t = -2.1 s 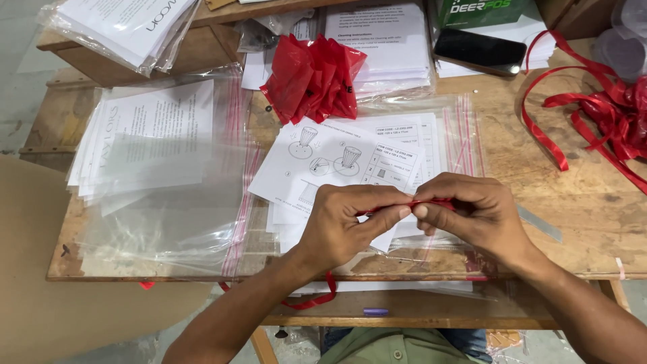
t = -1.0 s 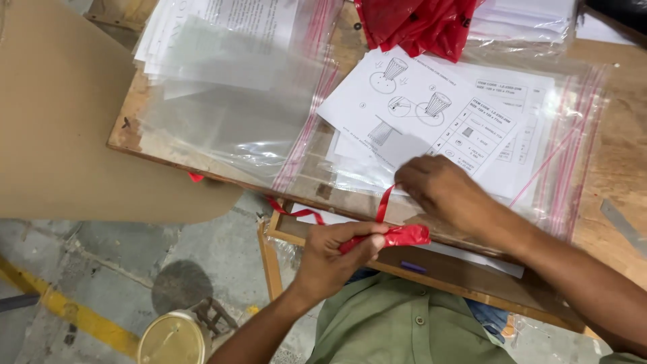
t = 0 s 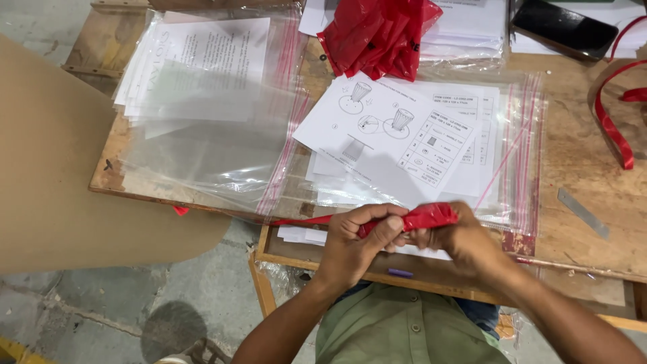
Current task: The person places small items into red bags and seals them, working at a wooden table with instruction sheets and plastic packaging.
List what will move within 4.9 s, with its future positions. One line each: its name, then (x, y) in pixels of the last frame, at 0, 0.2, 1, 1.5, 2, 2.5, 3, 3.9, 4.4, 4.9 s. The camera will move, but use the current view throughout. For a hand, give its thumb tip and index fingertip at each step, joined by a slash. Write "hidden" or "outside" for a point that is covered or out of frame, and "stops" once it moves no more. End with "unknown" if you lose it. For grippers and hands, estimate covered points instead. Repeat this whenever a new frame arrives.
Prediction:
red plastic hardware bag: (414, 219) (413, 261) (378, 232) (371, 221) (390, 234) (418, 198) (416, 187) (413, 171) (410, 179) (418, 197)
long red ribbon: (318, 219) (338, 239) (307, 230) (305, 229) (339, 204) (328, 190) (350, 182) (333, 212) (317, 211) (317, 220)
left hand: (396, 225)/(404, 215) (403, 258)/(406, 244) (387, 244)/(393, 226) (389, 228)/(385, 227) (384, 250)/(388, 233) (394, 194)/(400, 187) (406, 159)/(412, 152) (417, 186)/(415, 179) (407, 179)/(415, 177) (414, 192)/(415, 195)
right hand: (431, 240)/(416, 224) (417, 241)/(411, 245) (418, 243)/(399, 228) (419, 236)/(399, 224) (408, 273)/(390, 264) (433, 210)/(414, 198) (431, 192)/(430, 173) (421, 184)/(434, 178) (425, 199)/(425, 182) (417, 189)/(414, 176)

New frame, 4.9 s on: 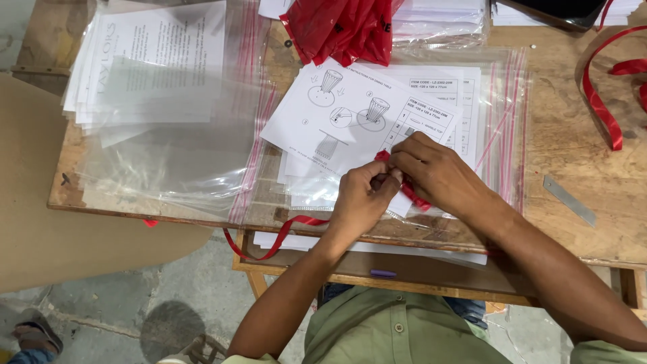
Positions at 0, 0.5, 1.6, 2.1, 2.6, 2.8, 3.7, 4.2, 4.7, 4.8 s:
red plastic hardware bag: (404, 184) (399, 180) (409, 198) (412, 188) (411, 189) (414, 190) (420, 188) (432, 192) (428, 202) (420, 189)
long red ribbon: (298, 219) (302, 220) (289, 236) (299, 230) (301, 232) (302, 231) (310, 220) (305, 229) stops
left hand: (400, 178)/(402, 181) (391, 184)/(390, 175) (401, 184)/(408, 185) (413, 183)/(417, 180) (410, 181)/(413, 181) (412, 184)/(413, 183) (414, 191)/(421, 197) (423, 199)/(434, 204) (416, 202)/(421, 207) (409, 197)/(415, 203)
right hand: (403, 175)/(398, 162) (400, 170)/(392, 166) (411, 183)/(400, 159) (421, 189)/(419, 177) (419, 186)/(414, 170) (424, 181)/(416, 177) (442, 171)/(436, 181) (450, 178)/(451, 196) (447, 182)/(447, 194) (441, 178)/(441, 186)

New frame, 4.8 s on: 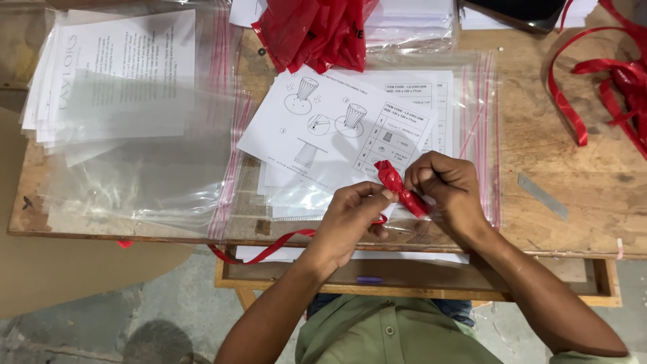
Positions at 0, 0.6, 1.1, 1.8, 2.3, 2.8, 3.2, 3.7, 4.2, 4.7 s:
red plastic hardware bag: (401, 190) (421, 149) (435, 185) (437, 204) (432, 185) (425, 187) stops
long red ribbon: (288, 237) (288, 237) (304, 215) (316, 223) (302, 233) (300, 233) (303, 236) (298, 237) stops
left hand: (391, 199)/(397, 205) (409, 171)/(418, 161) (431, 186)/(430, 175) (435, 201)/(438, 191) (420, 185)/(428, 184) (426, 189)/(433, 188) (425, 201)/(426, 197) (425, 201)/(425, 197) (423, 200)/(424, 194) (416, 203)/(421, 195)
right hand: (420, 178)/(421, 187) (429, 182)/(416, 167) (441, 172)/(432, 163) (430, 187)/(428, 195) (446, 199)/(441, 185) (433, 203)/(437, 184) (438, 204)/(443, 193) (439, 190)/(437, 188) (446, 193)/(437, 182) (453, 194)/(448, 187)

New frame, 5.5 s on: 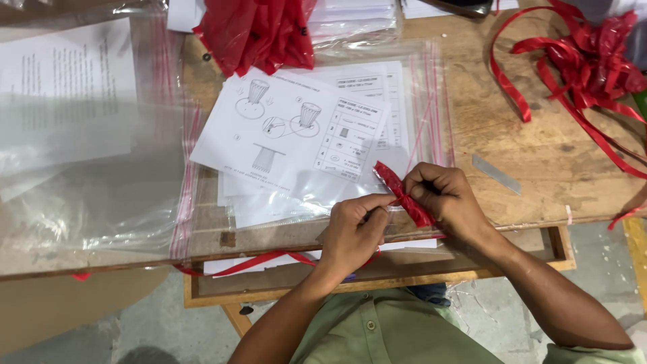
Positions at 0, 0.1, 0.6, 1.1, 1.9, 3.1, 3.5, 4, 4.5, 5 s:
red plastic hardware bag: (403, 195) (410, 193) (431, 192) (423, 171) (571, 6) hidden hidden (558, 46) stops
long red ribbon: (268, 257) (271, 260) (276, 270) (276, 267) (408, 180) (436, 254) (451, 260) (451, 271) (460, 247) (456, 250)
flat metal blade: (496, 174) (496, 174) (496, 174) (496, 174) (496, 174) (477, 235) (475, 265) (449, 269) (470, 240) (479, 245)
left hand: (384, 211)/(396, 199) (389, 210)/(401, 198) (410, 209)/(427, 211) (416, 202)/(421, 181) (397, 201)/(398, 196) (449, 267)/(450, 260) (472, 275)/(465, 260) (491, 302)/(511, 266) (502, 254)/(497, 244) (494, 261)/(489, 246)
right hand: (413, 191)/(411, 197) (416, 187)/(415, 193) (432, 175)/(434, 187) (455, 168)/(437, 176) (565, 34)/(567, 35) (503, 255)/(502, 229) (491, 269)/(491, 255) (479, 288)/(468, 283) (494, 250)/(493, 251) (507, 248)/(504, 253)

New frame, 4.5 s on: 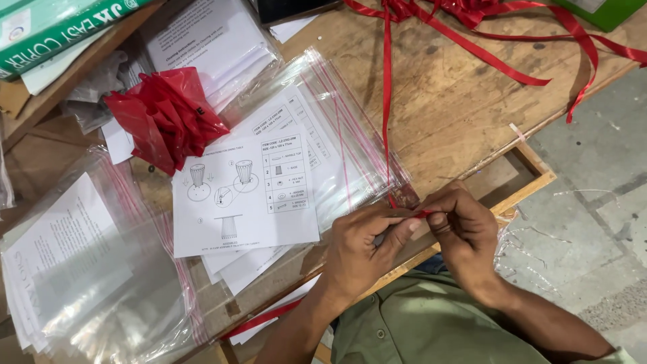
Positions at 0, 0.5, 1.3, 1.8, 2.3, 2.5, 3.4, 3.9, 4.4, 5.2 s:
long red ribbon: (421, 214) (417, 220) (345, 348) (260, 322) (293, 305) (285, 311) (293, 337) (333, 298) stops
flat metal blade: (402, 215) (400, 223) (489, 177) (354, 128) hidden hidden hidden hidden (412, 85) (412, 85)
red plastic hardware bag: hidden hidden hidden hidden hidden hidden (169, 125) (109, 180) (231, 162) (270, 137)
left hand: (417, 223)/(413, 215) (417, 231)/(410, 218) (382, 318)/(366, 246) (361, 318)/(362, 282) (358, 300)/(353, 270) (354, 306)/(351, 272) (308, 277)/(289, 259) (189, 227)/(131, 230) (223, 206)/(232, 192) (274, 163)/(269, 151)
right hand: (429, 213)/(429, 215) (430, 211)/(430, 215) (515, 171)/(505, 184) (380, 125)/(371, 104) (551, 2)/(555, 2) (529, 38)/(525, 37) (170, 149)/(158, 153) (129, 202)/(116, 202) (281, 178)/(269, 171) (307, 151)/(298, 146)

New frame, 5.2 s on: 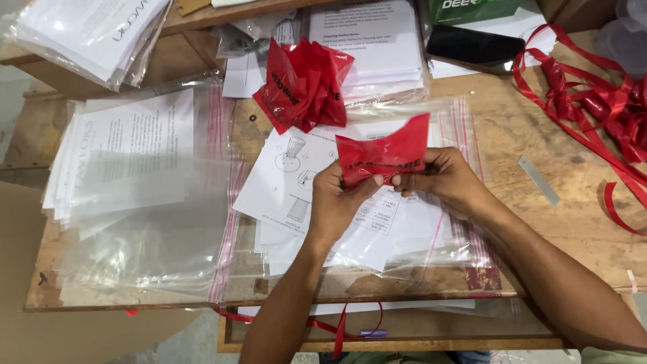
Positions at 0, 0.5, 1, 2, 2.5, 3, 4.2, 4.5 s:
red plastic hardware bag: (382, 154) (384, 157) (373, 161) (369, 181) (368, 175) (373, 178) (356, 172) (362, 186)
left hand: (382, 179)/(379, 166) (357, 168)/(358, 175) (346, 172)/(345, 151) (346, 172)/(340, 167) (354, 181)/(350, 167) (358, 179)/(351, 170) (338, 178)/(339, 175) (345, 179)/(342, 177)
right hand: (402, 183)/(396, 174) (413, 156)/(410, 156) (414, 151)/(403, 143) (400, 164)/(406, 158) (394, 172)/(388, 152) (392, 172)/(389, 161) (399, 180)/(400, 129) (391, 184)/(381, 179)

